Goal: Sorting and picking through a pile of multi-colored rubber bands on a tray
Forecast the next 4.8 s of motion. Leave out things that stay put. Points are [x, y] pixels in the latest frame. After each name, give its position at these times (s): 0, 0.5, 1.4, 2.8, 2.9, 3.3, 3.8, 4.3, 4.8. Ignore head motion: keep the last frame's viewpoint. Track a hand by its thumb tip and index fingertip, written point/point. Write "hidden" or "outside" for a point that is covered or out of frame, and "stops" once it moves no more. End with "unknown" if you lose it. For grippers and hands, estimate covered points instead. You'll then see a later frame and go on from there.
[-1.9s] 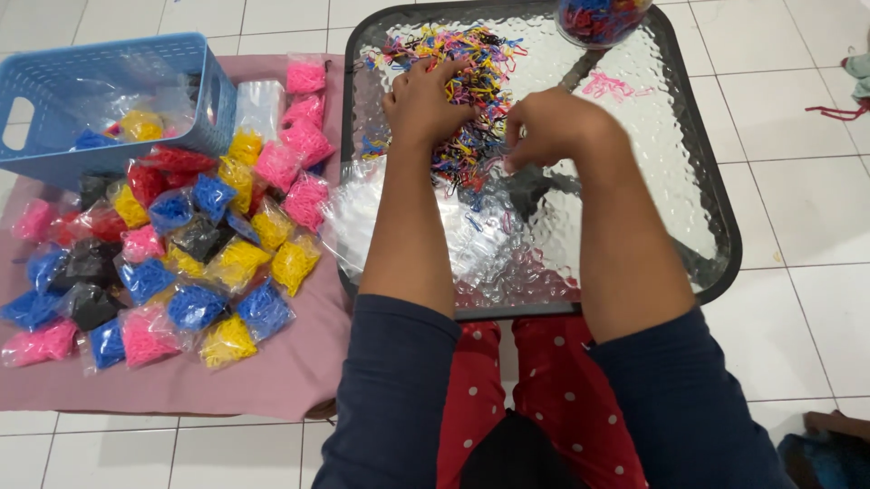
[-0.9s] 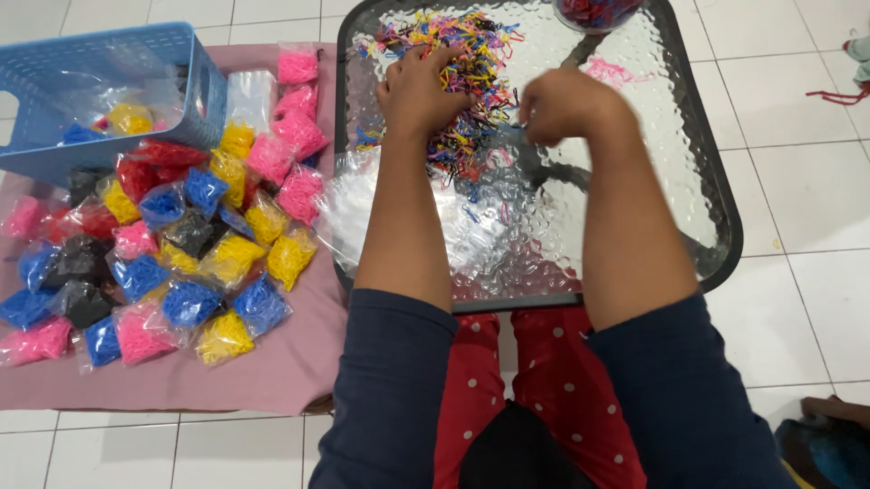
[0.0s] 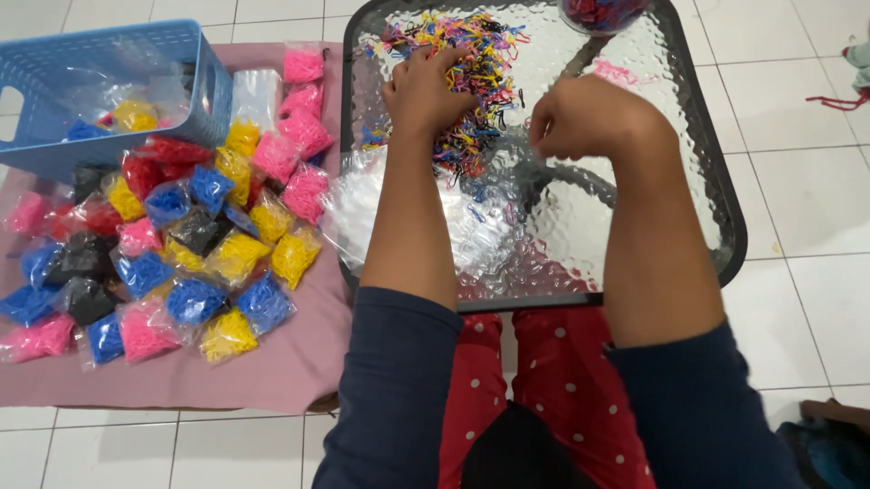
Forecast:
bunch of multi-colored rubber bands: [466, 71] [466, 71] [466, 71] [452, 67] [454, 65] [456, 65] [460, 62] [458, 59] [451, 50]
left hand: [475, 102]/[466, 50] [478, 103]/[466, 48] [476, 106]/[466, 52] [463, 82]/[448, 45] [462, 83]/[447, 45] [465, 86]/[448, 44] [465, 86]/[447, 42] [461, 82]/[446, 43] [453, 68]/[436, 30]
right hand: [552, 152]/[539, 157] [594, 107]/[583, 117] [595, 75]/[567, 74] [470, 64]/[463, 58] [475, 55]/[467, 46] [488, 64]/[480, 56] [568, 85]/[545, 80] [493, 44]/[478, 31] [484, 52]/[473, 39]

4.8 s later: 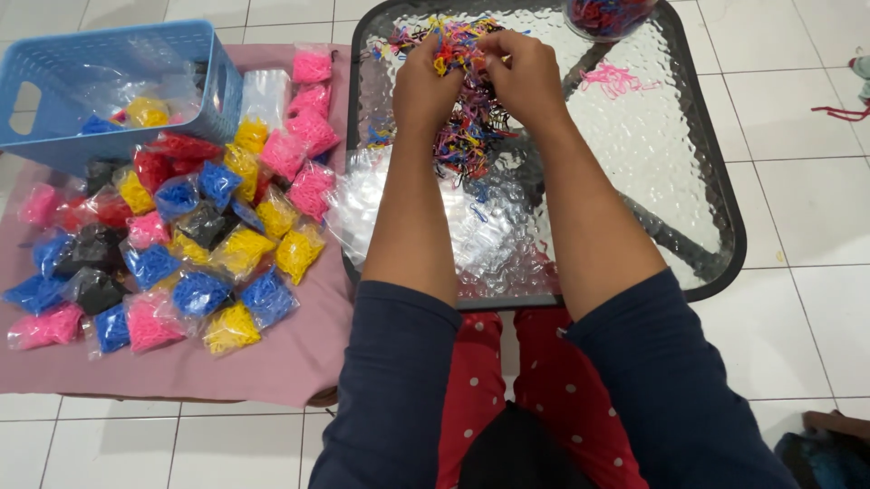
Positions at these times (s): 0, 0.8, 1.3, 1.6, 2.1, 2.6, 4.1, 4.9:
bunch of multi-colored rubber bands: [457, 54] [460, 52] [459, 56] [465, 63] [454, 72] [456, 74] [453, 70] [453, 66]
left hand: [458, 72]/[442, 34] [463, 73]/[460, 49] [465, 72]/[452, 40] [473, 67]/[465, 40] [415, 26]/[416, 22] [442, 47]/[407, 37] [452, 83]/[442, 49] [451, 83]/[445, 49]
right hand: [488, 56]/[478, 44] [488, 38]/[487, 40] [547, 60]/[545, 58] [573, 69]/[549, 69] [470, 142]/[455, 137] [476, 114]/[482, 59] [498, 62]/[498, 66] [524, 80]/[499, 61]

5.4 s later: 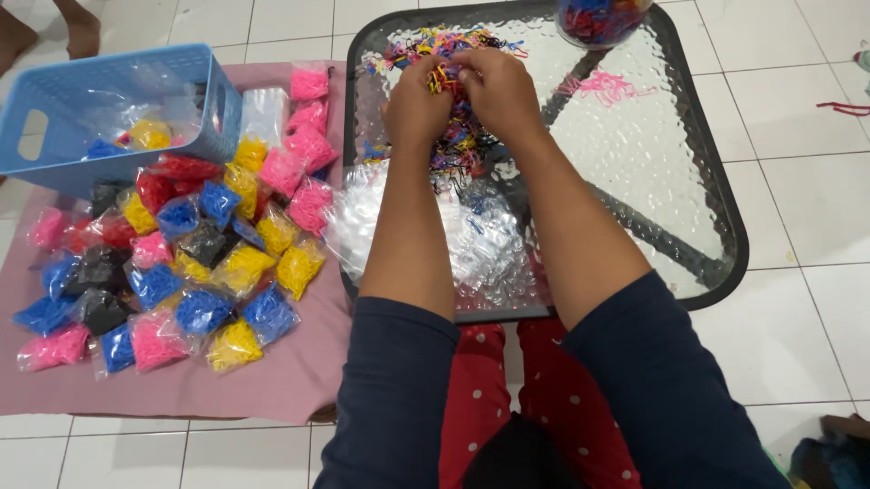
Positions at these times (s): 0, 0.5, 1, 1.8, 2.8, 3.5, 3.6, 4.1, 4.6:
bunch of multi-colored rubber bands: [443, 79] [444, 80] [447, 77] [446, 74] [447, 69] [444, 71] [443, 72] [469, 90] [471, 84]
left hand: [446, 93]/[449, 63] [447, 95]/[453, 70] [447, 98]/[456, 74] [441, 97]/[455, 66] [453, 80]/[458, 64] [447, 88]/[451, 57] [446, 86]/[443, 51] [500, 120]/[482, 76] [487, 84]/[472, 56]
right hand: [463, 72]/[452, 56] [459, 66]/[448, 63] [496, 59]/[487, 53] [484, 69]/[470, 60] [483, 70]/[473, 61] [540, 71]/[538, 77] [548, 83]/[542, 85] [529, 81]/[521, 77] [561, 64]/[548, 64]

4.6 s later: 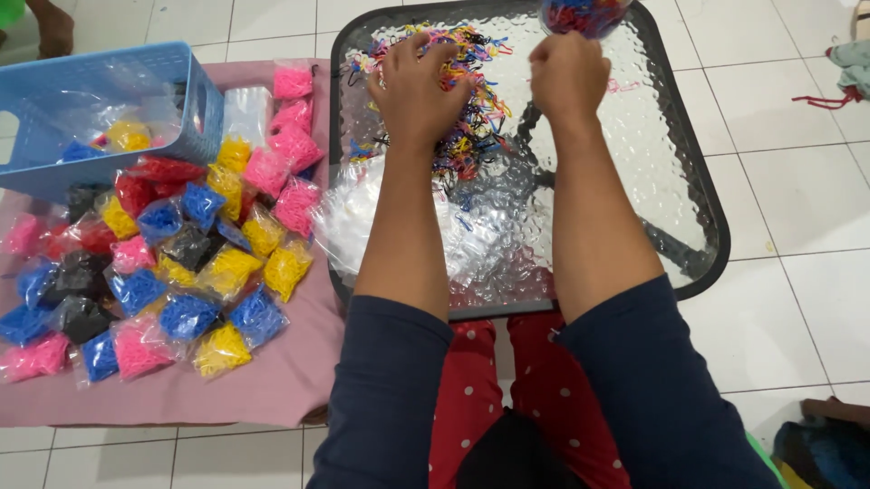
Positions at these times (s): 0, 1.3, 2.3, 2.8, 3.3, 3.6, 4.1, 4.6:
bunch of multi-colored rubber bands: [455, 82] [414, 64] [434, 62] [424, 63] [415, 64] [419, 69] stops
left hand: [472, 82]/[456, 54] [375, 36]/[388, 25] [453, 70]/[432, 28] [426, 82]/[423, 48] [426, 73]/[432, 47] [424, 78]/[424, 50] stops
right hand: [545, 61]/[532, 61] [420, 75]/[412, 43] [452, 75]/[435, 55] [474, 76]/[452, 49] [424, 57]/[415, 47] [431, 50]/[439, 52] [451, 41]/[464, 44] [464, 55]/[452, 52]

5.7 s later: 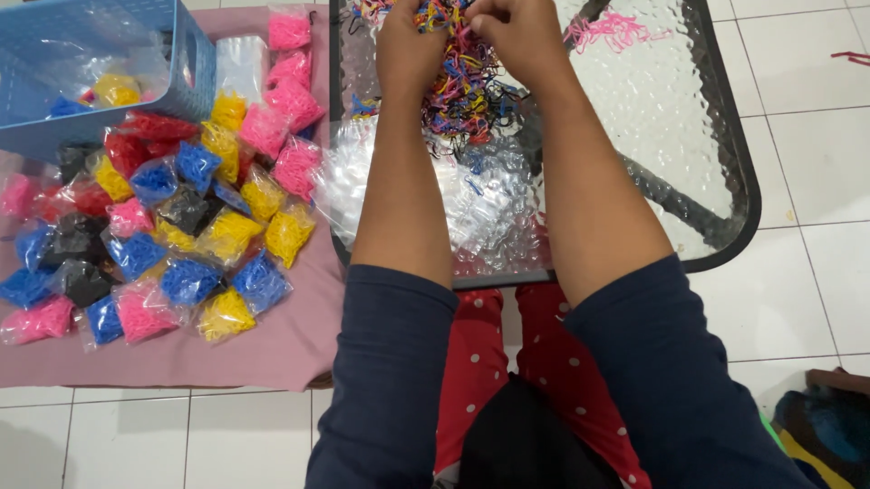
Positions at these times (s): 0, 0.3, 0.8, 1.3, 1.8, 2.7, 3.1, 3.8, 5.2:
bunch of multi-colored rubber bands: [440, 18] [439, 15] [437, 15] [437, 14] [436, 17] [414, 0] [412, 0] outside [457, 37]
left hand: [440, 33]/[436, 1] [440, 33]/[440, 5] [434, 33]/[436, 4] [434, 32]/[436, 11] [436, 30]/outside [420, 7]/outside [423, 5]/outside [424, 0]/outside [490, 33]/outside
right hand: [474, 21]/[469, 20] [539, 9]/[532, 6] [488, 66]/[475, 57] [515, 40]/[504, 37] outside [483, 31]/[477, 26] [480, 7]/[470, 2] [466, 3]/[468, 11] [579, 8]/outside

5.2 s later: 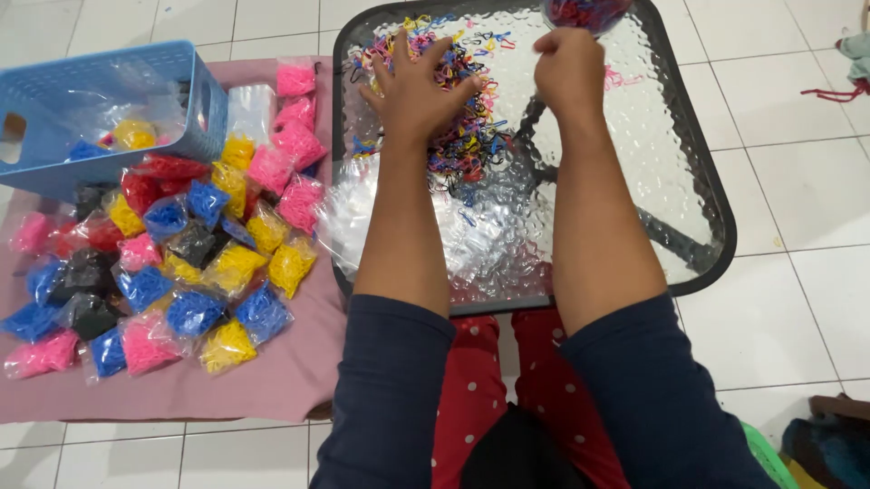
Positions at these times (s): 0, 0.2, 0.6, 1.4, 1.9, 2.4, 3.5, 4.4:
bunch of multi-colored rubber bands: [451, 84] [451, 79] [442, 74] [415, 58] [427, 61] [433, 58] [437, 59] [443, 70]
left hand: [481, 81]/[453, 43] [467, 98]/[451, 56] [453, 86]/[442, 60] [428, 60]/[414, 45] [437, 78]/[437, 51] [443, 69]/[437, 50] [439, 73]/[441, 54] [449, 73]/[448, 51]
right hand: [561, 58]/[534, 47] [534, 74]/[517, 51] [563, 75]/[539, 59] [450, 128]/[443, 111] [441, 75]/[434, 58] [459, 58]/[455, 60] [461, 56]/[455, 54] [447, 61]/[445, 51]

